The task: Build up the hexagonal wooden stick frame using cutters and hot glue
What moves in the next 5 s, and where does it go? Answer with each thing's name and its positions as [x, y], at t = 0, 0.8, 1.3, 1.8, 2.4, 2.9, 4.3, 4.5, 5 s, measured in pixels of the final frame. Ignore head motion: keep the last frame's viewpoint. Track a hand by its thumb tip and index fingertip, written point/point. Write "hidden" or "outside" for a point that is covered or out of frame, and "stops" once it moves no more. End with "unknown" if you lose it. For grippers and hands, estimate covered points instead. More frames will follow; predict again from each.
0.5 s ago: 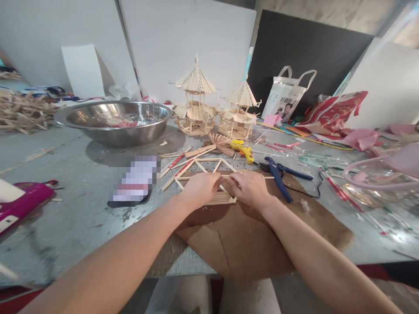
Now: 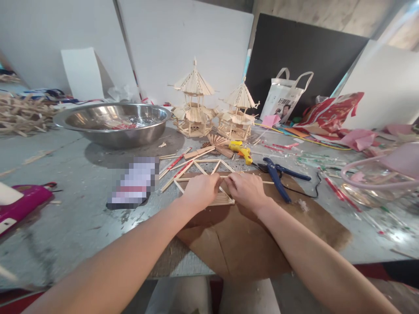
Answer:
long thin wooden stick: [253, 181] [266, 176] [265, 181] [259, 190] stops
short wooden stick piece: hidden [217, 171] [219, 175] [216, 167] [220, 188] stops
left hand: [219, 180]/[215, 185] [220, 173]/[222, 178] [222, 177]/[224, 176] [218, 172]/[216, 176] [220, 191]/[219, 191] [217, 190]/[219, 190] [214, 192]/[216, 193] stops
right hand: [227, 179]/[230, 183] [246, 170]/[244, 172] [239, 171]/[235, 167] [255, 168]/[255, 168] [225, 189]/[224, 190] stops

